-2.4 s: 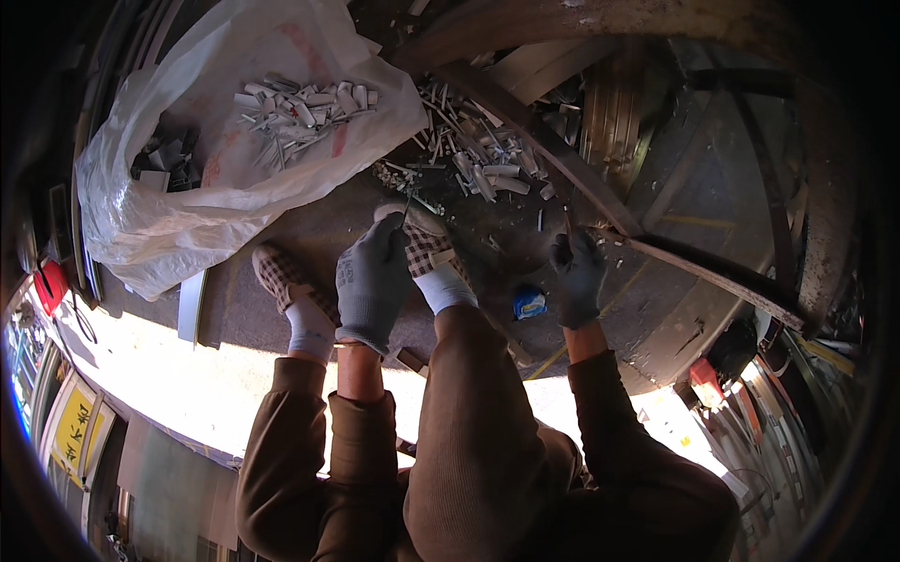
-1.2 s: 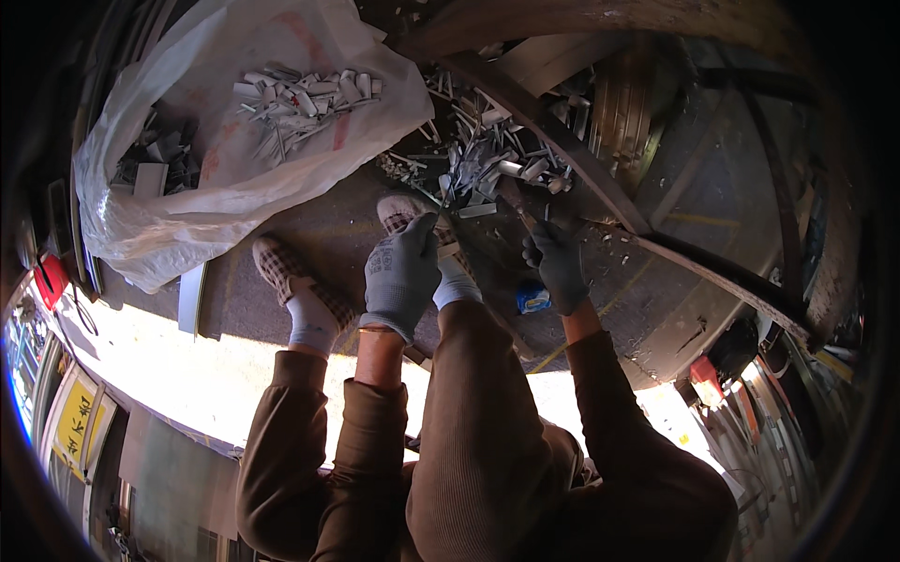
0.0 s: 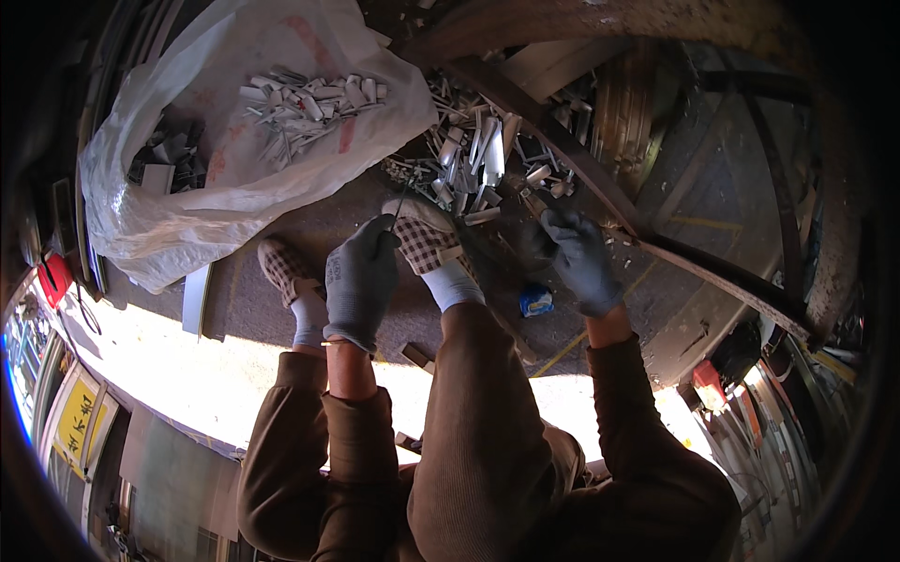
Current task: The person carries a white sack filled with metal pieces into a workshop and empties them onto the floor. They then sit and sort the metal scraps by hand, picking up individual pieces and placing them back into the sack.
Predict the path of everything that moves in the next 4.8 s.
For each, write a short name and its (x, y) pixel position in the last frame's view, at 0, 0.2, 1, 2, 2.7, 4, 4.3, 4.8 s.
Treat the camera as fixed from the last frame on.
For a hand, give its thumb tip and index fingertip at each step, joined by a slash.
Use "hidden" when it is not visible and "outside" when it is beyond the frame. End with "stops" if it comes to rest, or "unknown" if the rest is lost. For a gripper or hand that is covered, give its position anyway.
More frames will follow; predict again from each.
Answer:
wooden-handled putty knife: (532, 201) (518, 163) (537, 272) (501, 207) (433, 115) (498, 133) (531, 198) (523, 221)
thin metal rod: (401, 201) (402, 201) (411, 192) (390, 203) (394, 202) (414, 196) (410, 208) (426, 191)
bunch of long aluminium offcuts: (491, 146) (467, 104) hidden hidden hidden hidden hidden hidden
bunch of flat aluminium scraps: hidden hidden hidden (471, 175) (367, 76) hidden hidden hidden
left hand: (387, 234)/(389, 218) (387, 235)/(389, 220) (398, 228)/(400, 214) (373, 244)/(376, 219) (379, 239)/(381, 223) (401, 234)/(402, 216) (404, 242)/(405, 226) (416, 227)/(416, 210)
right hand: (549, 224)/(538, 218) (547, 193)/(534, 175) (548, 285)/(544, 288) (514, 219)/(507, 216) (478, 163)/(477, 122) (508, 154)/(512, 127) (552, 231)/(553, 212) (536, 238)/(529, 236)

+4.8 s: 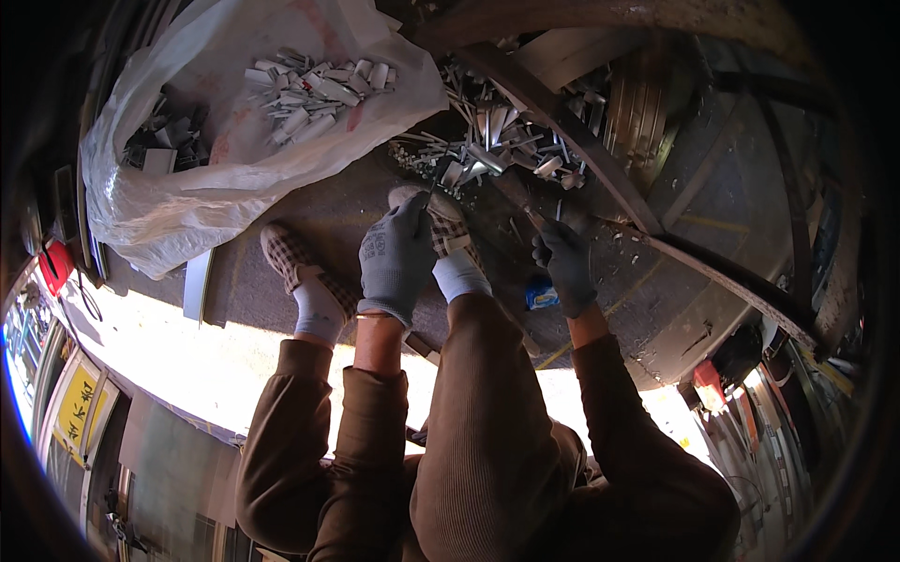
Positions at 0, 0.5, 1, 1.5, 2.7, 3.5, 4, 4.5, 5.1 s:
wooden-handled putty knife: (532, 212) (504, 193) (529, 191) (520, 161) (500, 196) (515, 147) (566, 228) (555, 214) (503, 186)
thin metal rod: (435, 178) (416, 180) (400, 180) (393, 188) (407, 183) (422, 164) (459, 115) (433, 165) (438, 166)
small bunch of aluminium scraps: hidden hidden hidden hidden (475, 165) (331, 89) hidden hidden hidden
left hand: (423, 215)/(424, 197) (403, 219)/(404, 200) (386, 219)/(388, 201) (384, 224)/(384, 205) (381, 228)/(387, 204) (402, 214)/(405, 193) (452, 153)/(450, 134) (417, 209)/(420, 186) (418, 217)/(420, 199)
right hand: (545, 229)/(537, 227) (518, 209)/(513, 208) (543, 212)/(533, 205) (549, 204)/(538, 178) (517, 214)/(509, 210) (536, 190)/(527, 162) (576, 247)/(568, 250) (564, 237)/(558, 227) (516, 198)/(508, 198)

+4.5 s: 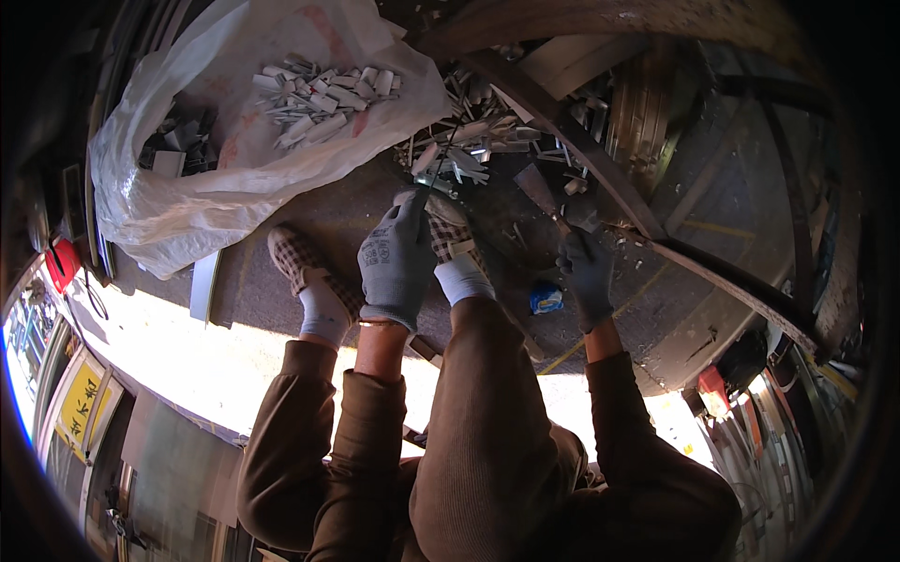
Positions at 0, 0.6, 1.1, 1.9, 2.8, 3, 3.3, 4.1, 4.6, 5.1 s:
wooden-handled putty knife: (558, 219) (508, 191) (496, 181) (525, 185) (483, 187) (457, 181) (491, 199) (527, 181) (527, 196) (514, 181)
thin metal rod: (437, 170) (442, 171) (446, 187) (405, 175) (389, 193) (387, 195) (432, 195) (398, 180) (418, 184) (440, 180)
aluminium channel offcut: hidden (435, 149) (463, 143) (480, 141) hidden hidden hidden hidden hidden hidden
left hand: (421, 213)/(424, 191) (422, 222)/(425, 204) (425, 228)/(425, 209) (390, 221)/(392, 203) (380, 229)/(381, 210) (380, 232)/(381, 213) (417, 232)/(420, 216) (390, 215)/(390, 196) (412, 220)/(413, 204) (425, 227)/(426, 208)
right hand: (567, 242)/(562, 232) (520, 203)/(512, 203) (505, 197)/(501, 192) (546, 216)/(536, 202) (500, 208)/(508, 184) (464, 193)/(468, 172) (511, 213)/(519, 192) (546, 212)/(546, 187) (545, 207)/(536, 204) (528, 197)/(521, 188)

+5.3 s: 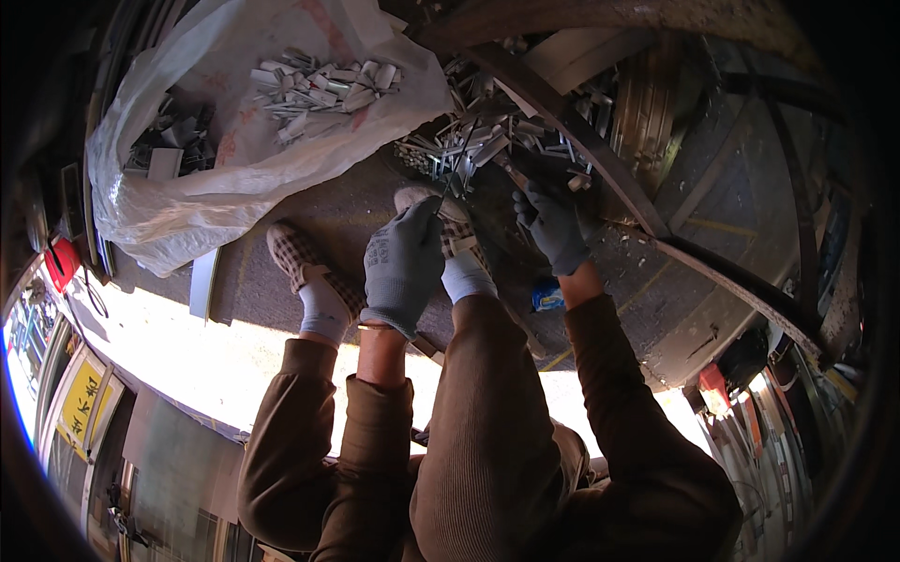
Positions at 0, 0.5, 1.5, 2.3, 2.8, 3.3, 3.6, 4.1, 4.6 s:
wooden-handled putty knife: (515, 176) (522, 191) (554, 199) (492, 191) (514, 195) (535, 147) (509, 115) (580, 204) (526, 198)
thin metal rod: (450, 178) (398, 177) (397, 186) (430, 198) (387, 203) (395, 198) (399, 197) (405, 168) (445, 170)
bunch of short aluminium strips: (489, 149) (495, 166) (334, 102) hidden hidden hidden hidden hidden hidden
bunch of narrow aluminium strips: hidden hidden (462, 174) (457, 162) (470, 159) (467, 92) hidden hidden hidden
left hand: (430, 219)/(435, 200) (385, 222)/(387, 201) (381, 228)/(385, 213) (408, 246)/(412, 229) (370, 242)/(376, 222) (378, 238)/(380, 218) (380, 238)/(381, 219) (392, 210)/(396, 190) (436, 201)/(440, 185)
right hand: (533, 189)/(525, 181) (540, 206)/(531, 207) (581, 225)/(575, 199) (509, 206)/(504, 203) (535, 212)/(526, 209) (581, 178)/(551, 165) (532, 172)/(533, 119) (563, 237)/(563, 220) (530, 214)/(513, 211)

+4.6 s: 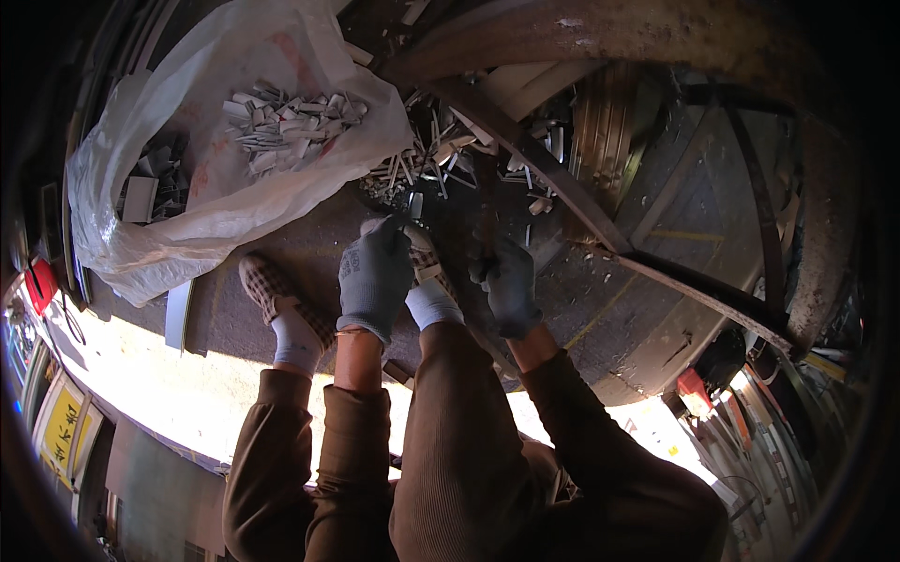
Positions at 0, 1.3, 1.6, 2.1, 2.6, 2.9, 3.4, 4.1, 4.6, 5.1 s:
wooden-handled putty knife: (488, 225) (538, 218) (500, 207) (558, 236) (531, 246) (530, 259) (491, 222) (483, 212) (493, 230) (502, 224)
thin metal rod: (408, 201) (398, 203) (408, 211) (405, 206) (411, 207) (387, 211) (422, 209) (379, 204) (369, 208) (367, 210)
flat metal plate: (529, 84) (564, 79) stops
rectangular aluminium offcut: hidden hidden hidden hidden hidden hidden hidden (457, 179) (470, 197) (467, 185)
left hand: (400, 232)/(404, 215) (390, 245)/(390, 223) (395, 248)/(396, 231) (399, 243)/(400, 224) (399, 249)/(400, 231) (380, 249)/(381, 230) (409, 246)/(412, 227) (372, 247)/(371, 223) (358, 248)/(358, 230) (356, 251)/(358, 233)
right hand: (492, 240)/(476, 238) (536, 239)/(547, 221) (502, 233)/(510, 214) (549, 248)/(561, 230) (530, 271)/(536, 257) (533, 280)/(528, 271) (504, 236)/(498, 244) (494, 220)/(488, 227) (510, 253)/(501, 261) (523, 250)/(509, 248)

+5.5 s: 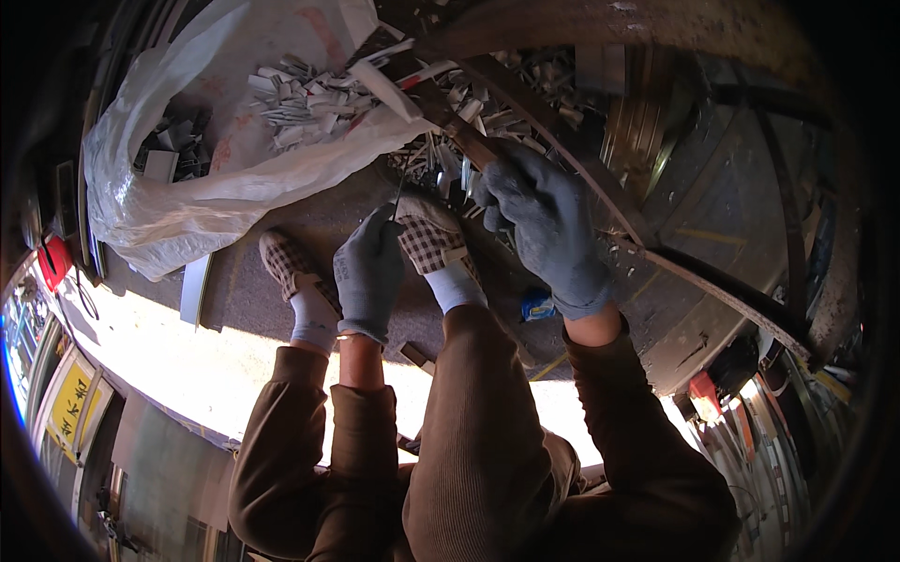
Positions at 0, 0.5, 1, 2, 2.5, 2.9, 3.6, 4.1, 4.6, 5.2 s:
wooden-handled putty knife: (457, 129) (558, 230) (508, 170) (513, 189) (524, 212) (527, 194) (525, 212) (505, 148) (516, 248) (499, 195)
thin metal rod: (401, 188) (416, 169) (441, 167) (456, 185) (471, 165) (489, 180) (419, 191) (412, 193) (419, 176) (420, 182)
rectangular aluminium offcut: (385, 90) (318, 105) (318, 105) (318, 105) (318, 105) (318, 105) (318, 105) hidden hidden hidden
shiny aluminium offcut: hidden hidden hidden hidden hidden hidden (500, 161) (417, 130) (307, 102) (307, 102)
left hand: (391, 228)/(390, 210) (409, 201)/(407, 181) (428, 206)/(430, 186) (431, 235)/(433, 215) (444, 215)/(449, 193) (467, 221)/(471, 206) (392, 238)/(399, 220) (391, 237)/(395, 219) (401, 216)/(404, 195) (402, 228)/(405, 207)
right hand: (500, 183)/(478, 165) (570, 255)/(568, 259) (523, 184)/(512, 182) (524, 202)/(520, 204) (538, 226)/(528, 228) (536, 204)/(526, 205) (534, 240)/(524, 232) (531, 196)/(516, 176) (529, 266)/(524, 265) (513, 210)/(506, 212)

